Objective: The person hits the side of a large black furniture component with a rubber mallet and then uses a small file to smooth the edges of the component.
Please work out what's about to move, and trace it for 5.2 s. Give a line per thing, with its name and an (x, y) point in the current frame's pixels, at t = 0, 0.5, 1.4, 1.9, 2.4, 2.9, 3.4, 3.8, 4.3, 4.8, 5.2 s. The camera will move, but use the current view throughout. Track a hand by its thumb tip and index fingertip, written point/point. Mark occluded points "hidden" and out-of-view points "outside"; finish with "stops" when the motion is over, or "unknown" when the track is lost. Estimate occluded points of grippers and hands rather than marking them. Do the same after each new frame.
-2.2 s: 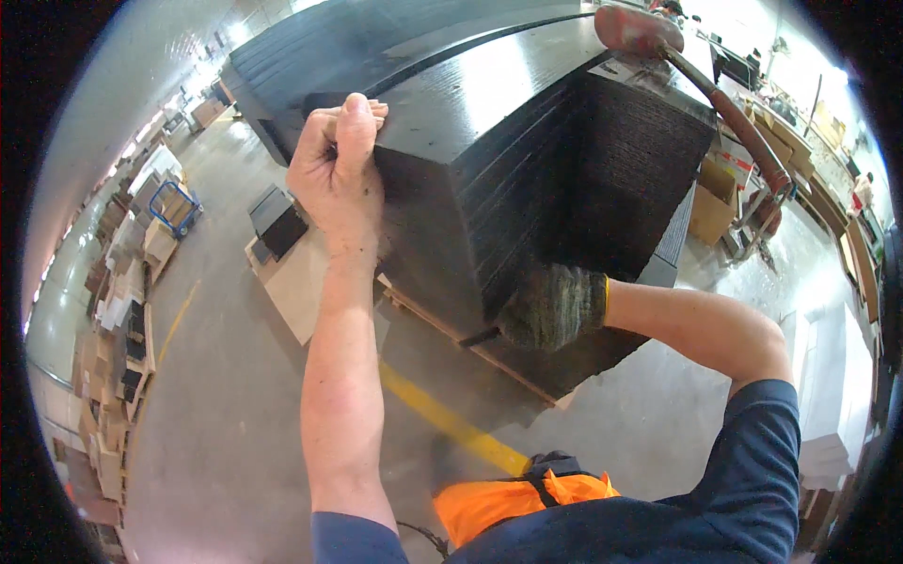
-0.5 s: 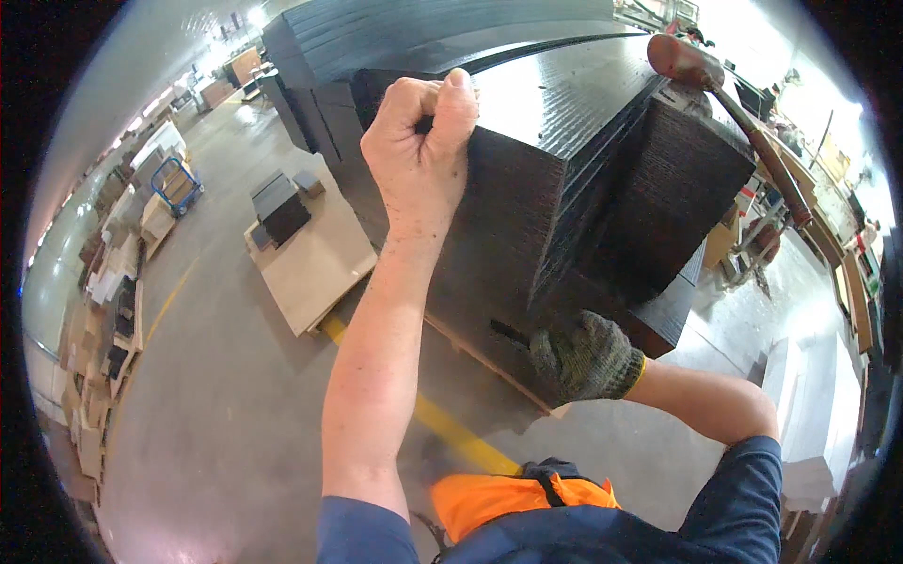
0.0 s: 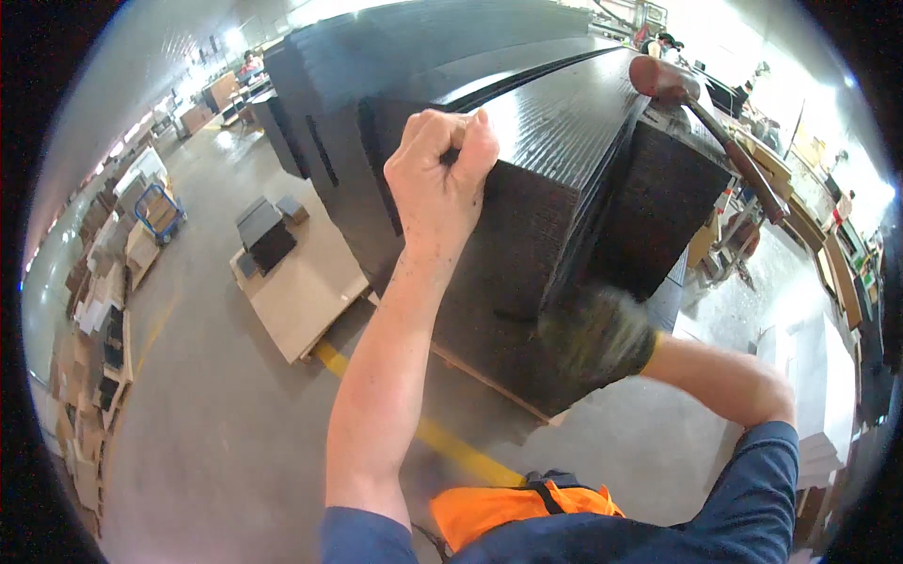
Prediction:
small flat metal file: (519, 319) outside (494, 76) (507, 75) (507, 78) (504, 73) (488, 68) (491, 67) (503, 53) (555, 299) (556, 272)
left hand: (487, 117)/(475, 146) (492, 131)/(479, 158) (553, 301)/(547, 292) (546, 334)/(500, 327) (536, 333)/(536, 326) (531, 340)/(500, 328) (544, 319)/(536, 301) (529, 358)/(524, 340) (481, 135)/(487, 144) (493, 134)/(485, 155) (496, 124)/(490, 139)
right hand: (561, 308)/(556, 283) (640, 82)/(642, 48) (534, 77)/(537, 103) (540, 78)/(545, 102) (540, 77)/(548, 103) (539, 75)/(541, 99) (527, 72)/(531, 100) (527, 71)/(532, 98) (550, 72)/(539, 78) (606, 313)/(581, 291) (612, 308)/(581, 268)

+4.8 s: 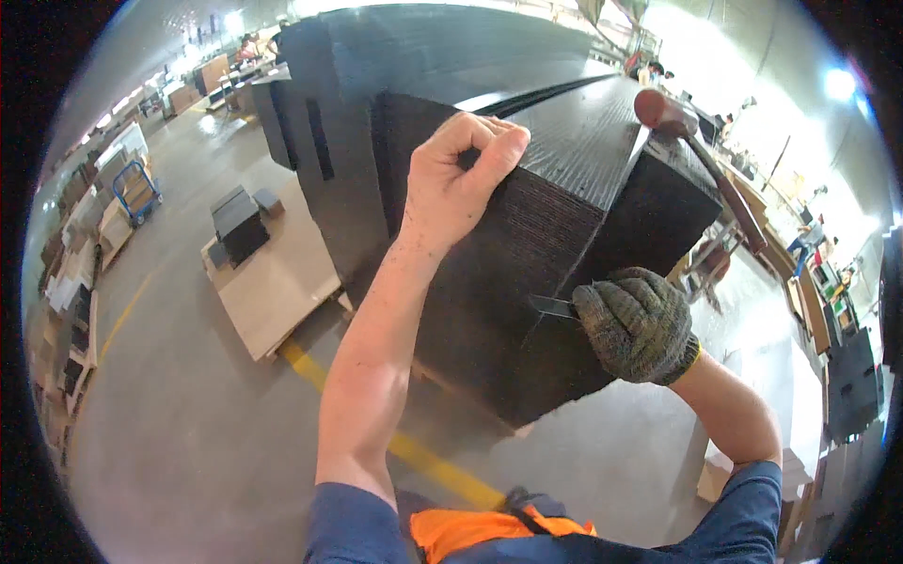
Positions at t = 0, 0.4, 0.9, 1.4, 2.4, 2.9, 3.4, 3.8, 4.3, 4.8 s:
small flat metal file: (555, 306) (555, 281) (530, 276) (523, 384) (546, 239) (555, 192) (564, 127) (570, 60) (549, 100) (549, 100)
left hand: (516, 142)/(503, 161) (519, 133)/(509, 147) (519, 127)/(511, 133) (530, 114)/(517, 131) (529, 115)/(515, 133) (532, 114)/(519, 131) (528, 127)/(512, 132) (512, 144)/(505, 150) (560, 332)/(533, 285) (525, 357)/(511, 332)
right hand: (601, 322)/(581, 300) (605, 318)/(580, 278) (570, 333)/(551, 304) (545, 376)/(541, 363) (581, 322)/(564, 295) (558, 345)/(552, 315) (546, 394)/(533, 381) (613, 135)/(602, 108) (579, 154)/(571, 146) (569, 161)/(572, 152)

